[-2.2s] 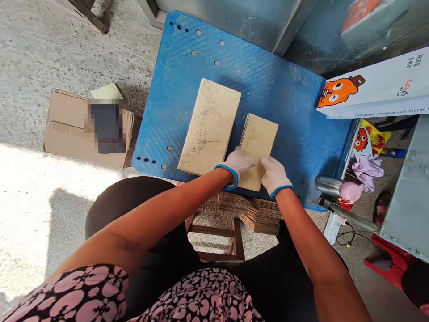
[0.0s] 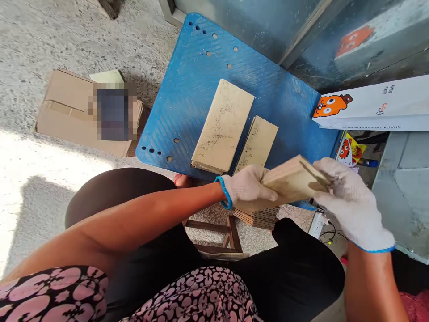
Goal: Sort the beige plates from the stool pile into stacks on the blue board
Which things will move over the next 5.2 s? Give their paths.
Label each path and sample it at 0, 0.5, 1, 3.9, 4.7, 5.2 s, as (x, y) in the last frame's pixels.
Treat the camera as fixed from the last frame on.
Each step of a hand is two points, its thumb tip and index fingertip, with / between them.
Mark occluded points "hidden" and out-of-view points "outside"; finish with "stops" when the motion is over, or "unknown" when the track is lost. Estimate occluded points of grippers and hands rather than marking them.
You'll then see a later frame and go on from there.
bundle of beige plates: (290, 182) (286, 236) (235, 235) hidden hidden hidden
bundle of beige plates: (257, 146) (257, 146) (257, 146) (261, 148) (261, 154) (288, 150)
left hand: (279, 204)/(278, 192) (265, 252)/(269, 240) (254, 224)/(259, 215) (253, 160)/(252, 153) unknown

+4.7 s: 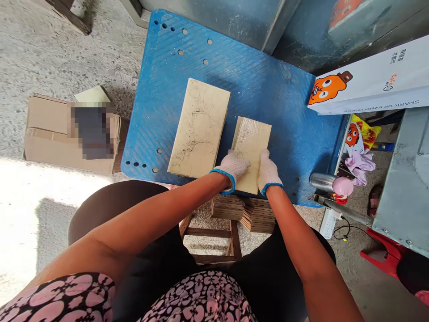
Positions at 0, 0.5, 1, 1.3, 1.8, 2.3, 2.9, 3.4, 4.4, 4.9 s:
bundle of beige plates: (250, 154) (273, 151) (275, 175) (279, 213) (265, 245) (213, 261) (206, 229) (210, 224) hidden hidden
right hand: (263, 151)/(254, 157) (293, 152)/(277, 155) (307, 162)/(294, 157) (307, 193)/(307, 167) unknown

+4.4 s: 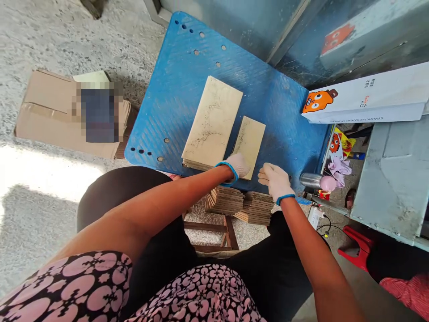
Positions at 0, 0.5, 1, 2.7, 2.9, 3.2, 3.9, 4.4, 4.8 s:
bundle of beige plates: (248, 147) (248, 147) (248, 147) (293, 140) (294, 146) (286, 164) (281, 258) (260, 290) (217, 263)

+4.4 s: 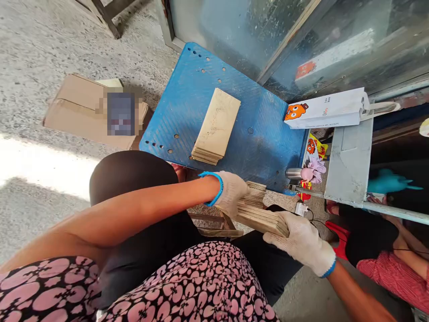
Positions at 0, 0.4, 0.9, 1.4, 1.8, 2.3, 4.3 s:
bundle of beige plates: (260, 219) (226, 219) (208, 210) (210, 209) (212, 204) (218, 197) hidden
left hand: (234, 220)/(243, 203) (217, 190)/(220, 181) (224, 181)/(228, 175) (223, 182)/(227, 177) (223, 182)/(227, 177) (223, 180)/(225, 174) (230, 198)/(230, 197)
right hand: (268, 235)/(271, 217) (243, 233)/(241, 220) (217, 221)/(219, 210) (216, 215)/(218, 208) (219, 211)/(218, 204) (240, 199)/(241, 190) unknown

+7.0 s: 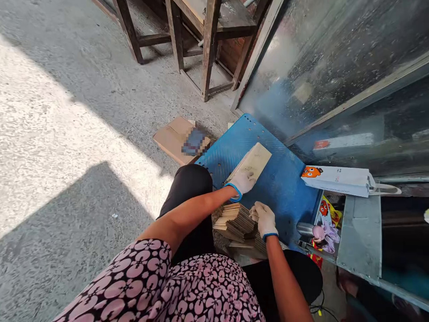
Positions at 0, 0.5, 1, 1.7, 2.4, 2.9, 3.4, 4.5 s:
bundle of beige plates: (250, 165) (252, 165) (254, 167) (255, 167) (255, 181) (256, 183) (258, 195) (258, 222)
left hand: (255, 184)/(254, 178) (249, 168)/(245, 164) (254, 174)/(246, 165) (253, 170)/(246, 165) (252, 188)/(249, 180) (254, 182)/(246, 179) (268, 182)/(264, 180) (248, 218)/(254, 212)
right hand: (254, 203)/(255, 208) (257, 174)/(258, 177) (258, 171)/(257, 175) (257, 173)/(255, 174) (262, 177)/(258, 181) unknown

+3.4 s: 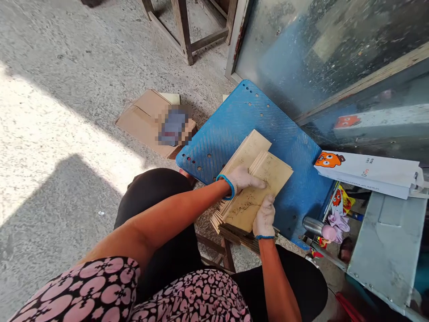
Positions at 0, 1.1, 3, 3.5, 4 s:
bundle of beige plates: (259, 192) (257, 227) hidden (226, 219) (226, 219)
left hand: (269, 190)/(265, 181) (238, 248)/(249, 232) (248, 187)/(250, 171) (247, 173)/(246, 165) (239, 168)/(233, 161)
right hand: (269, 197)/(256, 191) (253, 245)/(266, 225) unknown

